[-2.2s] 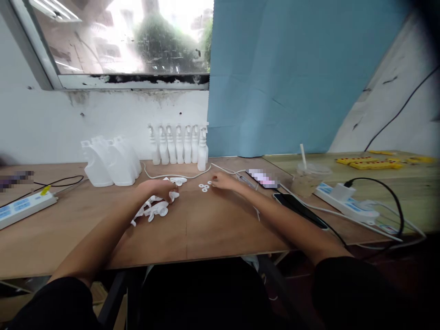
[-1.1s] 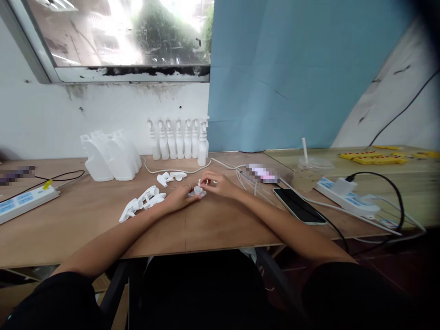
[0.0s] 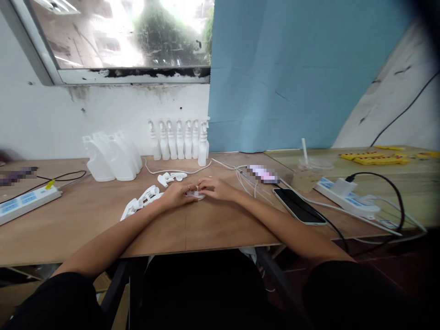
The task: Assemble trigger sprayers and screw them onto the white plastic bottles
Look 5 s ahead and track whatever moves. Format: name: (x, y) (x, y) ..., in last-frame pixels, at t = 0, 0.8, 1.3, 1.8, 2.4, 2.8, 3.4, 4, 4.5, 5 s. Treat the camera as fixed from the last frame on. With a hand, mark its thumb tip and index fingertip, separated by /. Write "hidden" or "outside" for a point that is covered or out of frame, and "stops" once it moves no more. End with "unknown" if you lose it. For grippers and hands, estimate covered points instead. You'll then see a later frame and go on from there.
thin translucent dip tube: hidden (247, 187) (245, 188) (226, 174) (199, 180) stops
right hand: (200, 193)/(198, 194) (242, 183)/(240, 180) (236, 185)/(234, 182) (217, 176)/(215, 175) (198, 144)/(201, 163) (198, 144)/(203, 163) (196, 148)/(201, 166) (199, 155)/(202, 172) stops

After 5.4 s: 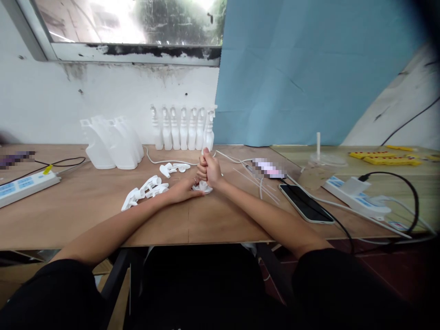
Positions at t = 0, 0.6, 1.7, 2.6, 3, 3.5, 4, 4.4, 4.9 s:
white trigger sprayer head: (203, 188) (202, 189) (250, 136) (264, 136) (265, 134) (266, 134) (256, 136) (233, 120) (210, 123)
white plastic bottle: (124, 151) (124, 151) (123, 146) (163, 151) (165, 151) (166, 150) (171, 151) (202, 157) (200, 175)
thin translucent dip tube: (204, 171) (202, 170) (220, 146) (226, 137) (226, 137) (226, 139) (220, 143) hidden hidden
left hand: (205, 194)/(201, 191) (205, 194)/(203, 188) (133, 151)/(106, 139) (163, 161)/(163, 142) (166, 161)/(166, 143) (166, 161)/(168, 143) (168, 162)/(170, 144) (199, 174)/(197, 145) (193, 153)/(186, 145)
right hand: (205, 146)/(206, 164) (198, 150)/(201, 165) (236, 140)/(236, 139) (254, 133)/(249, 138) (254, 133)/(249, 137) (256, 133)/(250, 138) (245, 137)/(241, 141) (218, 134)/(215, 131) (201, 134)/(202, 140)

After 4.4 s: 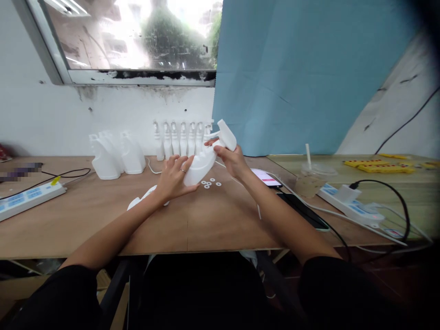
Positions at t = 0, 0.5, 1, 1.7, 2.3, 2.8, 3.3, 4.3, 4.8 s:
white trigger sprayer head: (226, 135) (206, 138) (197, 140) stops
white plastic bottle: (199, 168) (197, 184) (194, 187) (194, 187) (195, 187) stops
left hand: (197, 183)/(195, 157) (191, 164)/(185, 156) (193, 140)/(189, 139) (193, 138)/(192, 137) (194, 138)/(192, 139) (195, 140)/(193, 139) (195, 140)/(193, 140) (191, 133)/(193, 137) (178, 187)/(186, 185)
right hand: (213, 147)/(211, 144) (198, 147)/(199, 153) (198, 149)/(191, 153) (198, 149)/(190, 152) (193, 152)/(189, 150) (189, 154)/(187, 155) (191, 153)/(188, 155) (189, 156)/(188, 157) (191, 165)/(187, 161)

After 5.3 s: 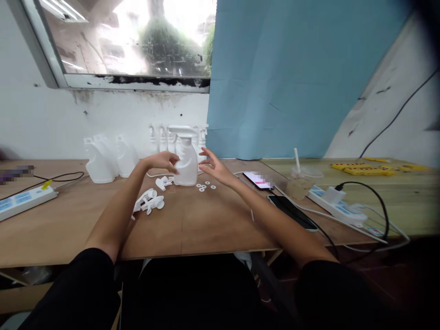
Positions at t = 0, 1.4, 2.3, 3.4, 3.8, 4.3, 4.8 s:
white trigger sprayer head: (184, 131) (194, 135) stops
white trigger sprayer head: (170, 180) (170, 180) (192, 195) (194, 202) (194, 201) stops
white plastic bottle: (186, 167) (193, 159) stops
small white washer: (213, 187) (213, 187) (211, 189) (196, 195) (196, 195) hidden hidden
left hand: (178, 173)/(175, 168) (187, 167)/(185, 163) (188, 199)/(192, 192) (197, 198)/(196, 201) (195, 202)/(197, 195) (193, 204)/(195, 198) (194, 204)/(194, 199)
right hand: (200, 168)/(199, 151) (214, 189)/(209, 182) (211, 191)/(210, 188) (200, 197)/(196, 196) (198, 208)/(198, 198) stops

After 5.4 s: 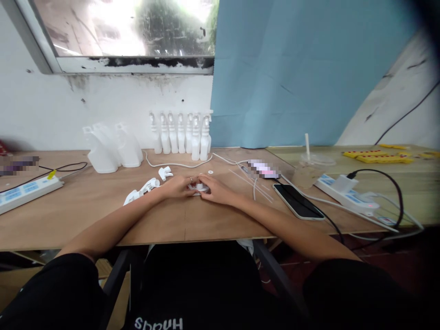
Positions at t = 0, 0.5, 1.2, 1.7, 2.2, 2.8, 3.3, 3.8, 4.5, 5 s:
thin translucent dip tube: hidden (257, 180) (252, 133) (228, 151) (230, 153) (226, 149) (225, 149) (221, 146) (219, 147) (210, 150)
right hand: (201, 193)/(196, 187) (251, 174)/(248, 176) (236, 157)/(236, 160) (216, 174)/(216, 178) (203, 180)/(203, 183) (205, 178)/(204, 182) (205, 178)/(205, 182) (203, 178)/(205, 182) (202, 179)/(207, 184) (207, 177)/(202, 175)

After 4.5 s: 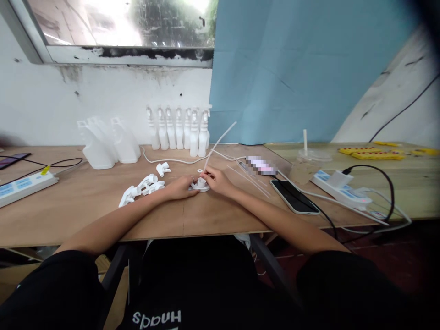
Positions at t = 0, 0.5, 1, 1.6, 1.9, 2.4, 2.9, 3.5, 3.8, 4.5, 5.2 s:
white trigger sprayer head: (201, 185) (201, 186) (200, 181) (218, 162) (234, 146) (259, 139) (255, 139) (237, 129) (212, 123) (195, 125) (194, 126)
white plastic bottle: (96, 152) (96, 152) (96, 152) (95, 145) (117, 147) (158, 151) (162, 154) (198, 160) (201, 168) (194, 172) (192, 173)
thin translucent dip tube: (217, 143) (208, 145) (221, 156) (229, 143) (216, 151) (221, 141) (218, 142) hidden hidden hidden hidden
left hand: (197, 192)/(201, 186) (199, 190)/(201, 181) (181, 157)/(182, 159) (112, 151)/(83, 148) unknown
right hand: (200, 175)/(205, 180) (205, 173)/(200, 171) (208, 177)/(197, 174) (218, 166)/(214, 157) (228, 154)/(228, 146) (260, 136)/(249, 141) (255, 137)/(245, 143) (228, 137)/(223, 136) (205, 130)/(205, 136) (193, 135)/(188, 138) (192, 141)/(189, 135)

